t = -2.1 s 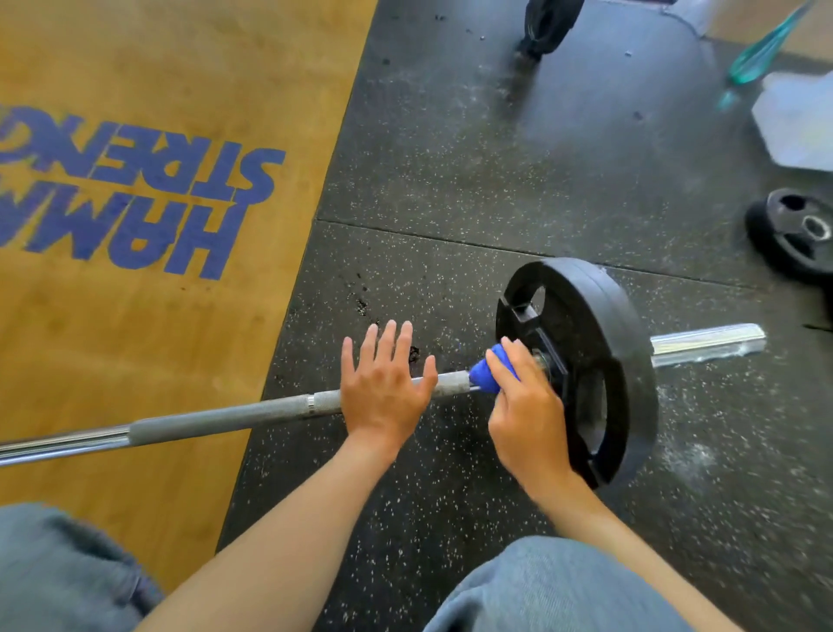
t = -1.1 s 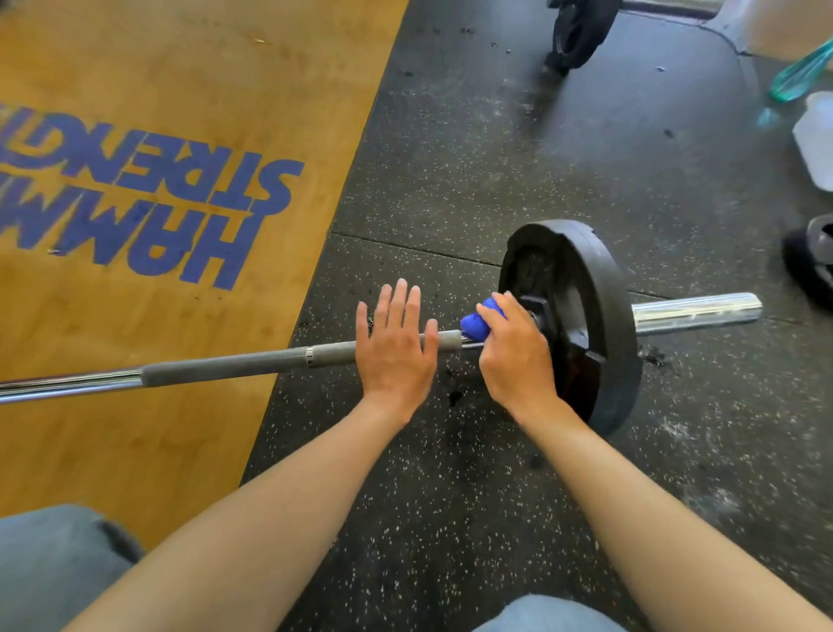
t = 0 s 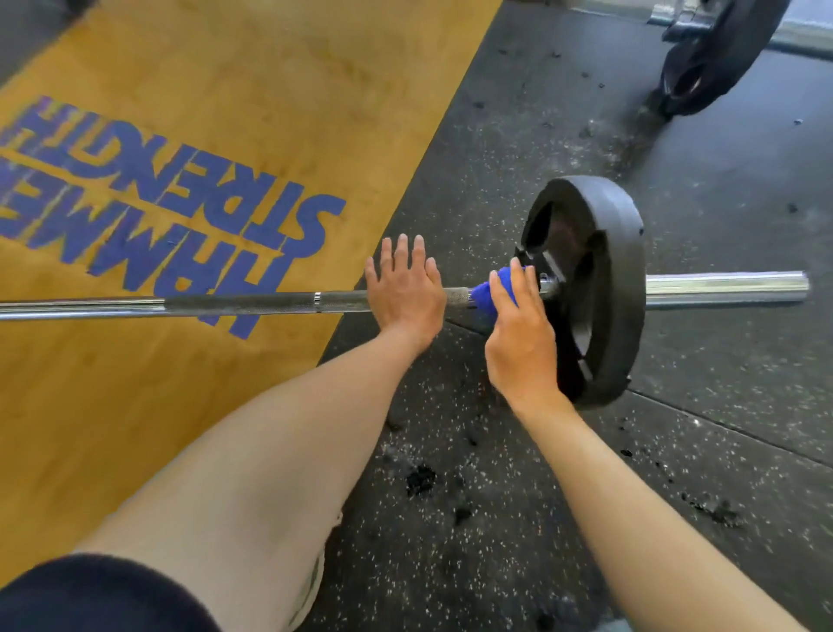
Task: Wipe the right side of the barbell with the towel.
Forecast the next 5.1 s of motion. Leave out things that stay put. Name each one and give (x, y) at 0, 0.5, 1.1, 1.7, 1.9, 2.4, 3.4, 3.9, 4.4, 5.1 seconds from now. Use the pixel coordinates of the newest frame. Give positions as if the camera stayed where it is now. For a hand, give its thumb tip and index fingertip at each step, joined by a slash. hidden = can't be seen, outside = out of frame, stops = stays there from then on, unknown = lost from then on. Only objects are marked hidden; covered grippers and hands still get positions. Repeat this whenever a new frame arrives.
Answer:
steel barbell with black weight plate: (586, 289) (566, 188) (565, 197) (583, 253) (588, 276) (614, 360) (652, 509) (651, 542) (655, 565) (593, 479)
blue towel: (495, 291) (478, 187) (481, 207) (489, 254) (494, 279) (509, 356) (537, 468) (544, 529) (546, 537) (644, 592)
left hand: (425, 260)/(413, 236) (414, 180)/(405, 186) (418, 197)/(407, 210) (424, 242)/(414, 248) (427, 264)/(417, 264) (443, 345)/(429, 317) (501, 468)/(487, 423) (502, 491)/(482, 437) (502, 515)/(487, 459) (527, 482)/(510, 423)
right hand: (513, 323)/(500, 272) (492, 202)/(483, 170) (495, 233)/(484, 206) (518, 281)/(509, 232) (514, 304)/(507, 258) (529, 387)/(521, 349) (562, 504)/(567, 448) (578, 589)/(584, 522) (574, 579)/(587, 518) outside/(707, 584)

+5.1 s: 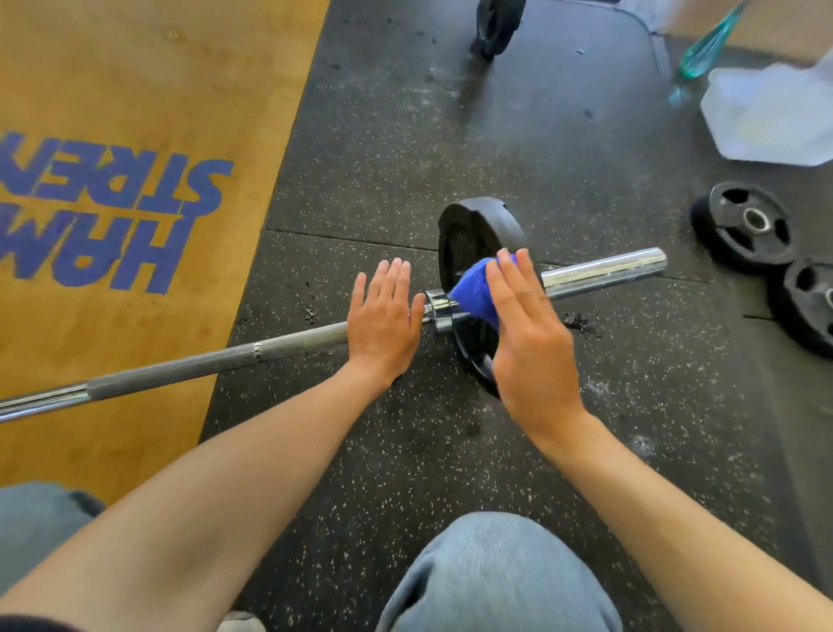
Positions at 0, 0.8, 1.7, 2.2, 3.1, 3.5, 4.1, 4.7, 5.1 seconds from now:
steel barbell with black weight plate: (462, 280) (469, 253) (485, 229) (514, 230) (529, 286) (546, 330) (551, 384) (586, 431) (589, 456)
blue towel: (479, 289) (516, 211) (521, 228) (523, 236) (528, 288) (523, 315) (523, 351) (589, 385) (588, 406)
left hand: (417, 292)/(400, 265) (496, 196)/(473, 170) (471, 149)/(452, 133) (512, 177)/(477, 158) (541, 292)/(508, 256) (575, 297)/(539, 255) (575, 370)/(540, 332) (589, 401)/(544, 361) (592, 457)/(552, 413)
right hand: (516, 315)/(504, 260) (528, 229)/(527, 198) (513, 250)/(489, 219) (552, 254)/(529, 234) (555, 305)/(529, 270) (551, 330)/(527, 305) (542, 369)/(519, 336) (617, 401)/(592, 364) (621, 426)/(592, 387)

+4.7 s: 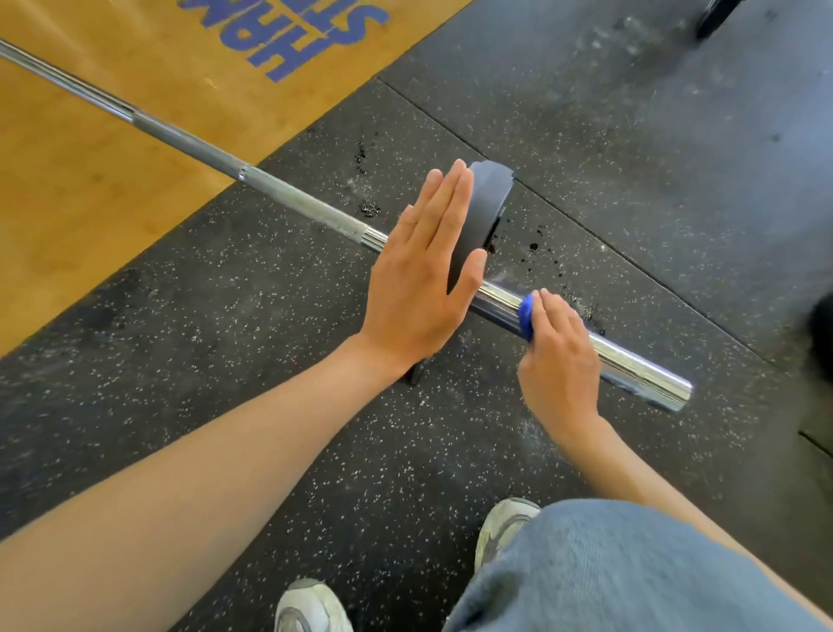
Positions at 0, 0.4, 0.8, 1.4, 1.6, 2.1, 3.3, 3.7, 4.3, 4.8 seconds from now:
steel barbell with black weight plate: (456, 276) (440, 294) (445, 285) (474, 242) (485, 226) (513, 172) (550, 72) (548, 66) (546, 77) (543, 91)
blue towel: (528, 317) (512, 333) (510, 311) (504, 242) (537, 247) (524, 185) (615, 128) (589, 115) (579, 138) (551, 136)
left hand: (472, 243)/(453, 174) (442, 296)/(429, 224) (458, 312)/(445, 245) (504, 241)/(489, 171) (496, 251)/(483, 187) (539, 168)/(522, 99) outside outside (582, 44)/outside (575, 87)/(556, 33)
right hand: (545, 349)/(544, 299) (532, 373)/(527, 316) (526, 354)/(529, 297) (513, 278)/(520, 233) (545, 282)/(556, 227) (531, 211)/(545, 165) (627, 148)/(631, 115) (591, 148)/(596, 98) (587, 165)/(591, 118) (571, 162)/(570, 124)

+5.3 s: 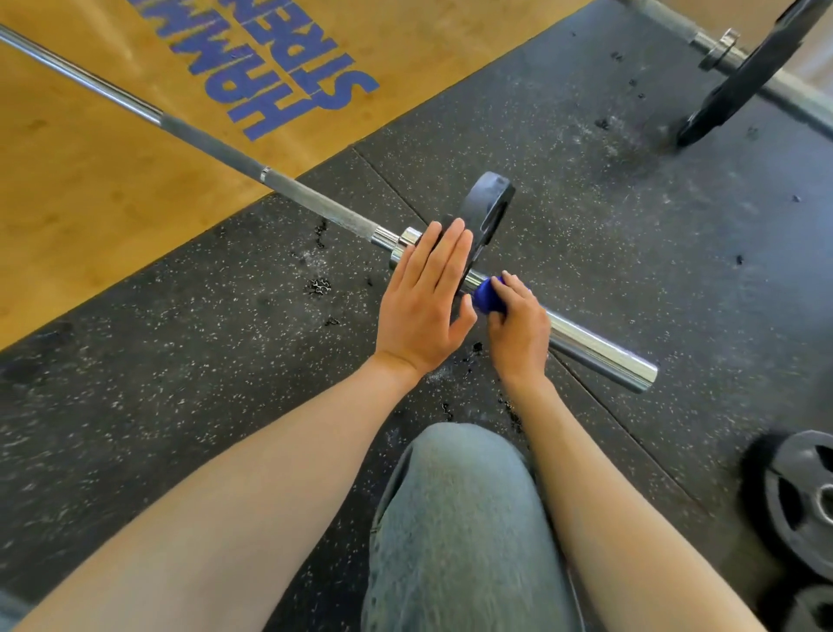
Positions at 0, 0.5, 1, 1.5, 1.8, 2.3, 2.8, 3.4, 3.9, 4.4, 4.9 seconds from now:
steel barbell with black weight plate: (449, 267) (435, 295) (428, 313) (391, 364) (372, 395) (325, 443) (323, 446) (321, 431) (357, 384) (400, 332) (428, 288)
blue towel: (488, 296) (484, 307) (480, 325) (465, 377) (465, 401) (404, 455) (437, 482) (434, 462) (511, 445) (506, 402) (556, 360)
left hand: (462, 287)/(454, 231) (453, 301)/(444, 229) (480, 295)/(477, 231) (483, 302)/(477, 233) (416, 367)/(408, 301) (327, 482)/(329, 421) (332, 477)/(333, 422) (346, 450)/(355, 386) (409, 362)/(431, 300) (486, 363)/(485, 330) (518, 307)/(513, 278)
right hand: (502, 316)/(501, 278) (486, 344)/(478, 301) (487, 353)/(492, 306) (464, 422)/(476, 370) (463, 434)/(473, 395) (417, 487)/(429, 437) (439, 527)/(446, 473) (442, 497)/(444, 448) (515, 478)/(530, 437) (507, 430)/(520, 390) (552, 388)/(572, 351)

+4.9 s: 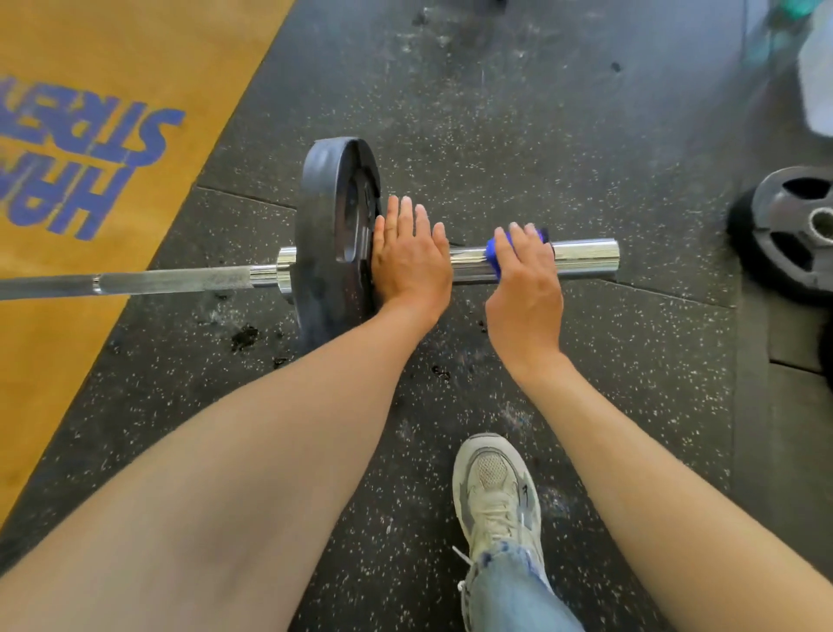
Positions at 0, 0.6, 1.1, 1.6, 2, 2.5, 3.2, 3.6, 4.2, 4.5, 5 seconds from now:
steel barbell with black weight plate: (336, 263) (330, 203) (330, 143) (323, 112) (324, 113) (336, 149) (338, 265) (336, 339) (328, 395) (324, 394) (330, 346)
blue towel: (501, 251) (484, 179) (468, 108) (481, 65) (443, 77) (476, 116) (491, 255) (502, 330) (514, 406) (537, 409) (574, 352)
left hand: (433, 223)/(413, 201) (422, 148)/(405, 137) (410, 81)/(397, 80) (399, 44)/(390, 57) (399, 48)/(394, 68) (415, 85)/(405, 105) (434, 230)/(412, 210) (441, 303)/(413, 268) (450, 348)/(428, 316) (455, 346)/(432, 315) (462, 284)/(441, 267)
right hand: (515, 280)/(510, 232) (497, 203)/(487, 160) (479, 125)/(474, 93) (490, 78)/(486, 48) (459, 99)/(447, 63) (490, 134)/(482, 100) (518, 279)/(502, 236) (520, 363)/(507, 315) (530, 431)/(514, 389) (554, 427)/(538, 393) (585, 362)/(575, 336)

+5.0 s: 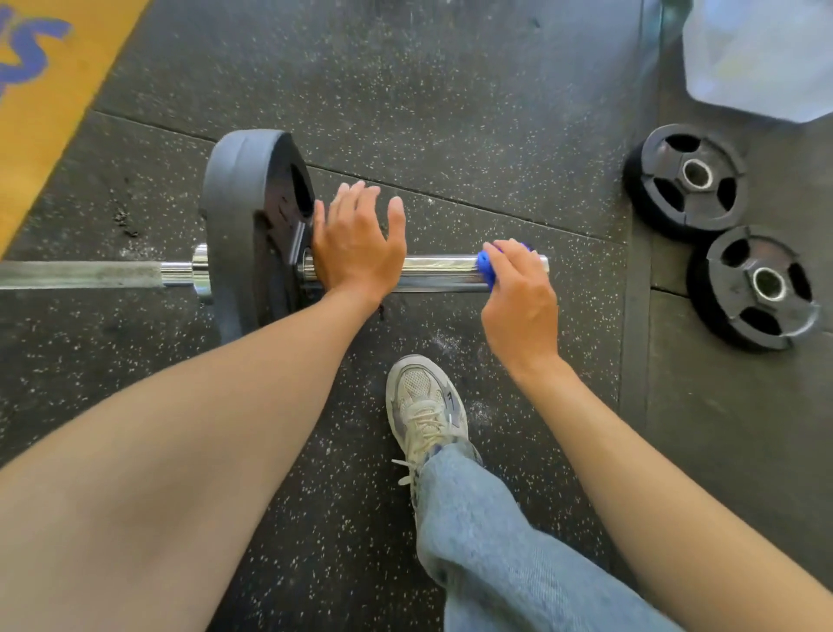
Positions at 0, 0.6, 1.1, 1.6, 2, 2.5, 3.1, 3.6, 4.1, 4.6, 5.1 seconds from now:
steel barbell with black weight plate: (258, 263) (266, 193) (260, 141) (255, 86) (250, 32) outside (244, 5) (260, 47) (267, 118) (278, 200) (276, 283)
blue towel: (491, 265) (446, 191) (472, 132) (472, 65) (422, 19) outside outside (459, 21) (459, 111) (470, 194) (504, 272)
left hand: (389, 198)/(370, 189) (407, 163)/(389, 136) (402, 104)/(387, 91) (387, 33)/(374, 27) outside outside outside outside (403, 72)/(375, 61) (409, 166)/(380, 138) (413, 265)/(384, 225)
right hand: (500, 272)/(492, 250) (454, 209)/(446, 180) (482, 140)/(475, 119) (482, 74)/(478, 53) (437, 36)/(422, 3) outside outside (467, 20)/(462, 10) (471, 112)/(463, 97) (475, 199)/(472, 184) (514, 277)/(500, 264)

